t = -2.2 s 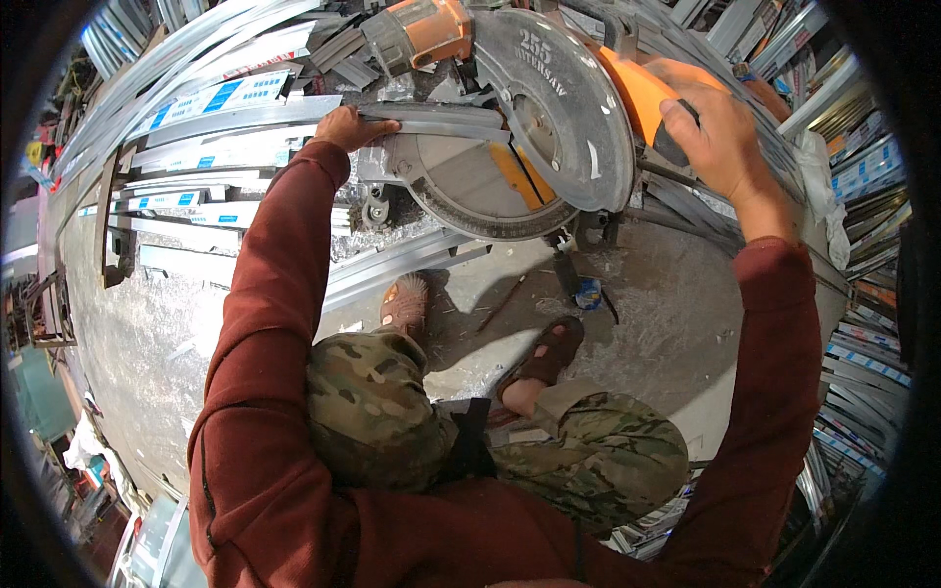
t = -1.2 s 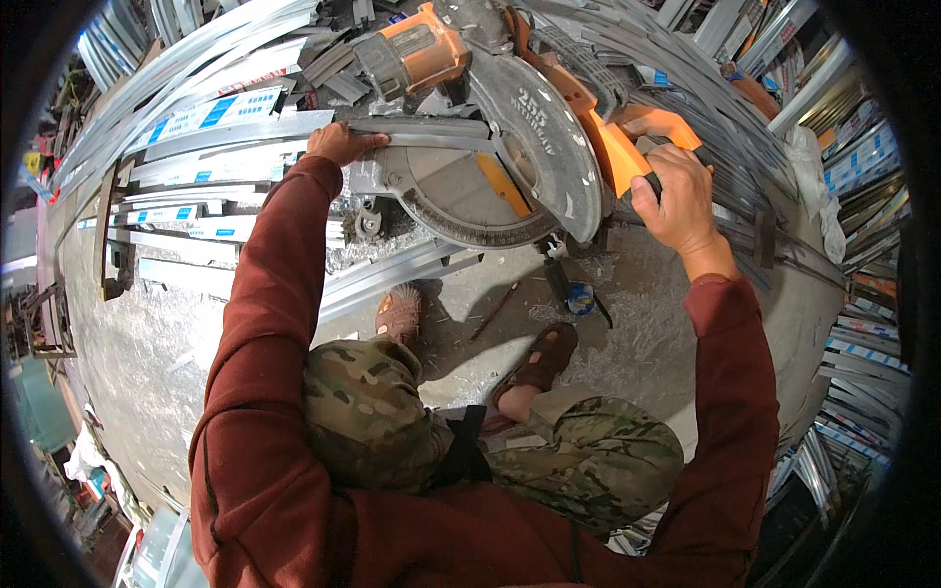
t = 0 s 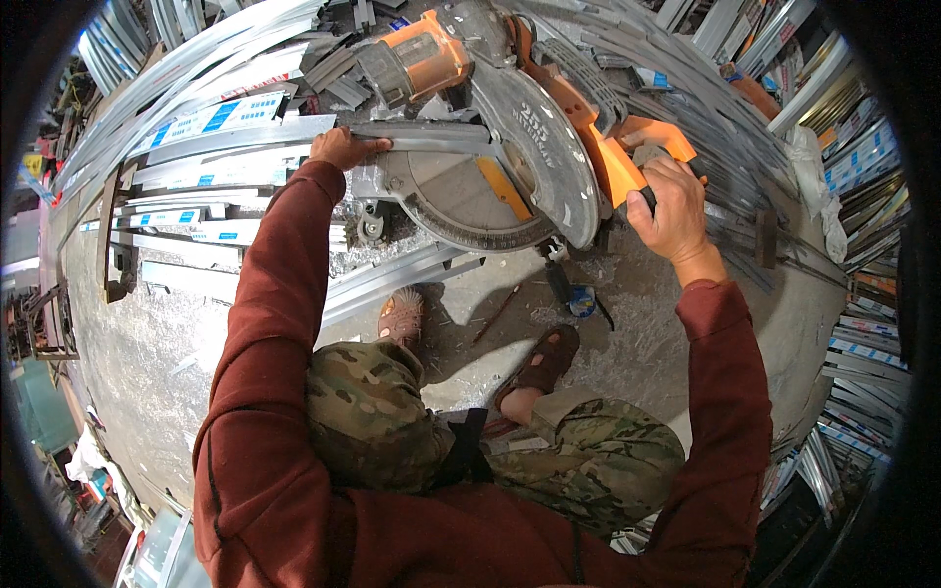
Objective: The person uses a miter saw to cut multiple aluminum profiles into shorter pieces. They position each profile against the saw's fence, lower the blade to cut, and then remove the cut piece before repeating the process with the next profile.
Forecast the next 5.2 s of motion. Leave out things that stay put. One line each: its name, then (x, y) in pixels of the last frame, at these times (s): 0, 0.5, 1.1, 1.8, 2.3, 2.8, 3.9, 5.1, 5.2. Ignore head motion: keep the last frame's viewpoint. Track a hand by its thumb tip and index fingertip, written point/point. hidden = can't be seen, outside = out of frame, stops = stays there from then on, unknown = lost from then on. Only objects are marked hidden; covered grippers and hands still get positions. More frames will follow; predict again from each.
orange and gray miter saw head: (538, 143) (534, 99) (538, 101) (541, 120) (538, 134) (539, 136) (589, 87) (584, 98) (572, 95)
long silver aluminum profile: (368, 144) (360, 152) (366, 147) (368, 145) (367, 145) (367, 145) (309, 323) hidden hidden
left hand: (385, 144)/(352, 143) (358, 152)/(346, 153) (383, 146)/(356, 146) (384, 144)/(354, 147) (382, 144)/(352, 149) (384, 145)/(350, 148) (296, 330)/(283, 333) (319, 297)/(310, 288) (313, 303)/(304, 294)
right hand: (631, 195)/(646, 184) (634, 58)/(635, 54) (642, 62)/(632, 50) (638, 140)/(647, 132) (633, 169)/(651, 166) (633, 182)/(652, 179) (715, 78)/(710, 61) (706, 80)/(705, 72) (688, 75)/(689, 73)

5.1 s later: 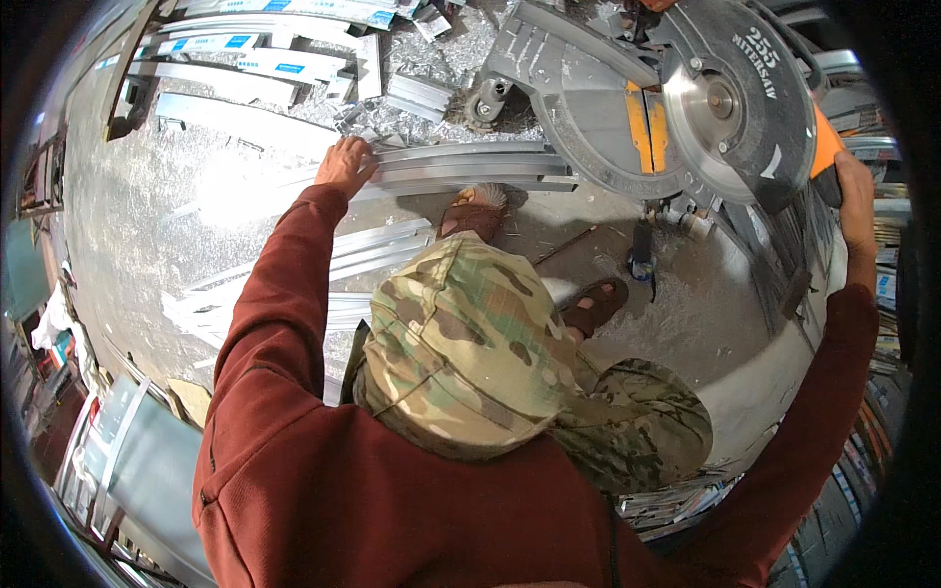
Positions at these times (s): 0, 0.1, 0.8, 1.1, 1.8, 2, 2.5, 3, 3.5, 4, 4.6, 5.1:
orange and gray miter saw head: (735, 97) (731, 90) (730, 95) (738, 99) (732, 113) (726, 112) (717, 115) (715, 116) (714, 116) (735, 101) (739, 90) (739, 90)
long silver aluminum profile: (404, 171) (401, 161) (470, 42) (501, 23) (500, 23) (499, 23) (498, 23) (498, 22) (499, 23) (495, 25) (494, 36) (502, 27)
left hand: (373, 163)/(366, 151) (366, 169)/(358, 155) (477, 48)/(422, 41) (508, 24)/(485, 14) (502, 21)/(484, 19) (501, 21)/(484, 19) (501, 21)/(485, 18) (499, 21)/(484, 18) (501, 21)/(484, 19) (499, 25)/(482, 19) (489, 36)/(476, 29) (501, 29)/(480, 20)
right hand: (840, 161)/(839, 151) (834, 149)/(830, 145) (828, 144)/(819, 126) (829, 152)/(823, 129) (798, 185)/(801, 186) (786, 195)/(793, 199) (776, 203)/(783, 201) (771, 205)/(780, 207) (767, 207)/(776, 204) (808, 169)/(808, 157) (834, 133)/(820, 113) (830, 133)/(819, 117)

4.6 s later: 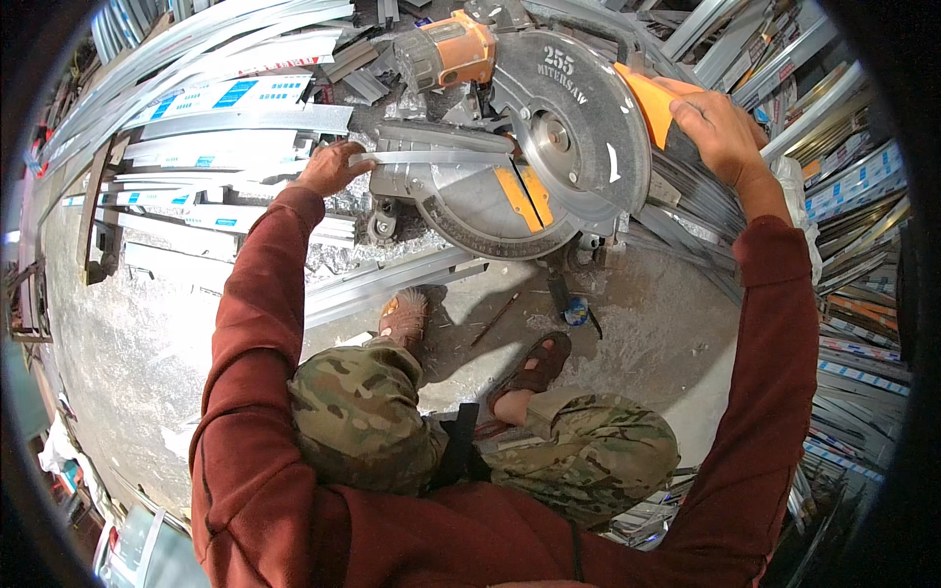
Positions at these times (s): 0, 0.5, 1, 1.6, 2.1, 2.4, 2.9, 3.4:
orange and gray miter saw head: (570, 123) (570, 124) (572, 135) (568, 152) (565, 154) (564, 154) (566, 146) (598, 113)
long silver aluminum profile: (376, 157) (381, 147) (383, 143) (381, 142) (381, 142) (380, 142) (377, 148) (306, 329)
left hand: (371, 160)/(362, 155) (379, 150)/(363, 145) (392, 145)/(364, 145) (390, 142)/(364, 143) (392, 145)/(364, 141) (390, 143)/(364, 139) (385, 152)/(362, 146) (288, 343)/(278, 341)
right hand: (674, 104)/(663, 91) (671, 107)/(664, 95) (667, 145)/(666, 138) (652, 196)/(665, 194) (650, 202)/(664, 202) (647, 207)/(662, 206) (656, 173)/(668, 169) (715, 126)/(713, 110)

